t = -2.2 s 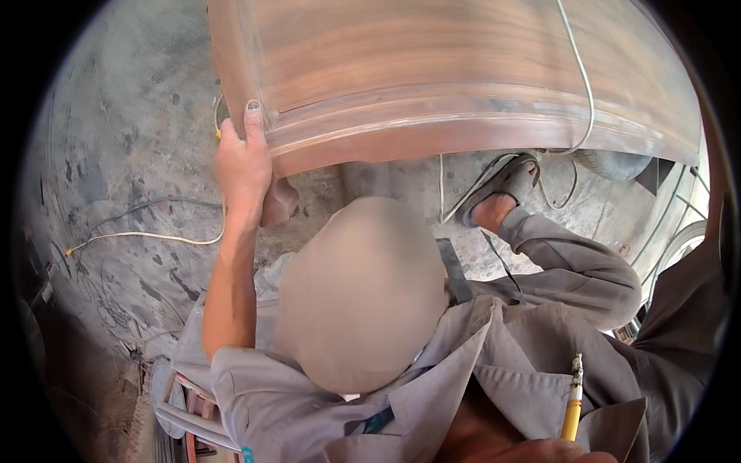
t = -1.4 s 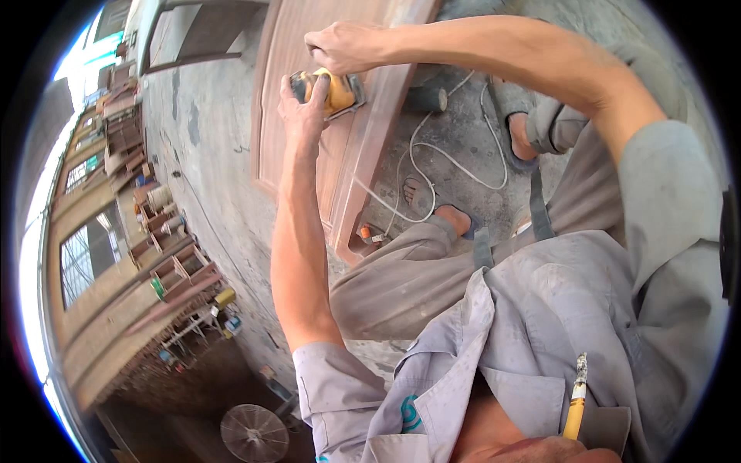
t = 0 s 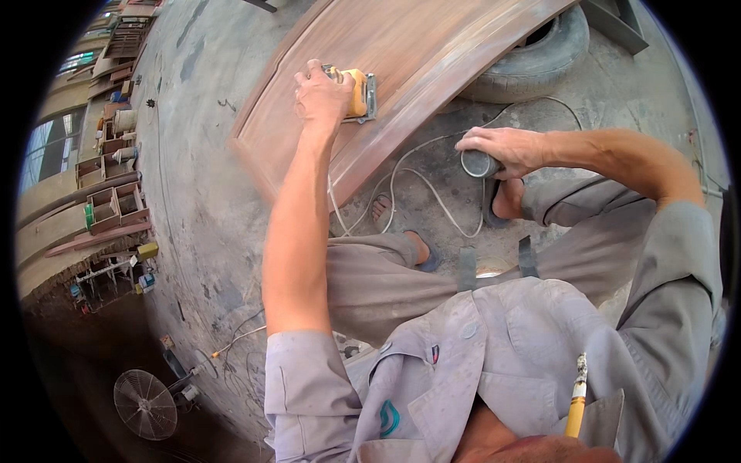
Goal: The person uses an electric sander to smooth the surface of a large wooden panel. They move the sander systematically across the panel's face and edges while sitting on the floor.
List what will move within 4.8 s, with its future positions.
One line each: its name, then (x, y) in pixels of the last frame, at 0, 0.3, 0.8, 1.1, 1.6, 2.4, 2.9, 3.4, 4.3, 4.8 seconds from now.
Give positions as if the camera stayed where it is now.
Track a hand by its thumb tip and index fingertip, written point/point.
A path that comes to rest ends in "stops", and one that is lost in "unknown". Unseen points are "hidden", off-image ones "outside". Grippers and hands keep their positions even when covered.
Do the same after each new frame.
yellow electric palm sander: (352, 94) (349, 96) (355, 99) (359, 91) (350, 93) (327, 96) (251, 50) (249, 58) (252, 67) (218, 127)
dark cylindrical flask: (480, 163) (622, 118) hidden hidden hidden hidden hidden hidden hidden hidden
left hand: (345, 76)/(314, 68) (346, 74)/(310, 65) (342, 67)/(307, 73) (352, 51)/(324, 64) (293, 105)/(289, 111) (268, 169)/(251, 172) stops
right hand: (499, 174)/(461, 147) (620, 107)/(633, 82) (641, 175)/(654, 172) (641, 128)/(647, 120) (343, 91)/(328, 52) (327, 87)/(310, 73) (252, 46)/(234, 33) (246, 57)/(233, 41) (249, 64)/(232, 49) (208, 128)/(201, 113)

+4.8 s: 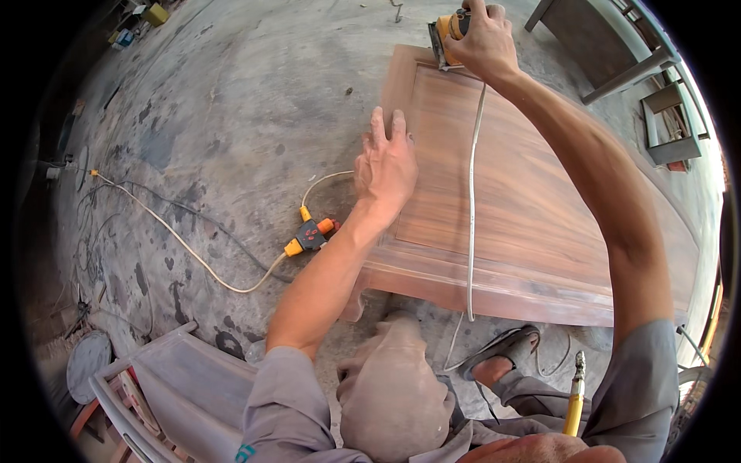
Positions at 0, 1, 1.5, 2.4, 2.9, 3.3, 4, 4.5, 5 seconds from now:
yellow electric palm sander: (452, 39) (494, 52) (485, 81) (453, 152) (612, 218) (631, 218) (645, 221) (626, 191) (655, 207)
left hand: (407, 141)/(396, 114) (405, 140)/(396, 114) (407, 139)/(398, 114) (390, 137)/(367, 133) (388, 134)/(359, 131) (381, 132)/(353, 128) (550, 180)/(552, 144) (560, 189)/(567, 158) (563, 195)/(575, 173)
right hand: (448, 23)/(469, 8) (492, 44)/(514, 19) (487, 62)/(496, 32) (452, 134)/(459, 98) (620, 202)/(634, 190) (640, 203)/(653, 197) (654, 204)/(664, 203) (632, 180)/(644, 172) (661, 193)/(669, 190)

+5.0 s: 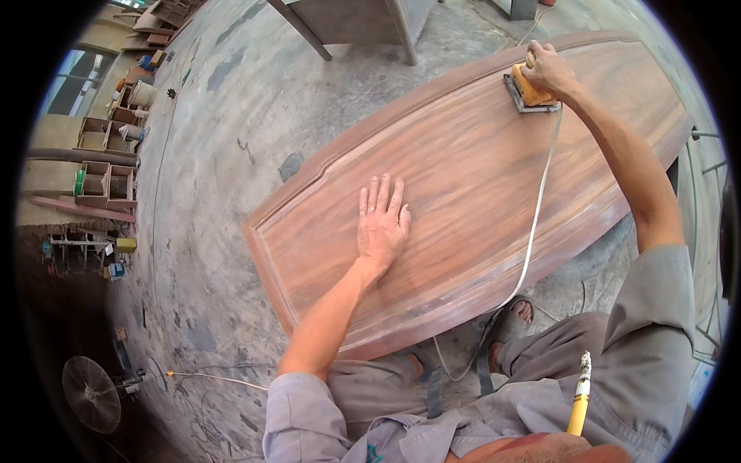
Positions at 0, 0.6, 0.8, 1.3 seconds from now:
yellow electric palm sander: (531, 86) (472, 103) (516, 83) (485, 114)
right hand: (522, 66)/(528, 50) (465, 82)/(469, 61) (503, 64)/(509, 48) (480, 97)/(482, 74)

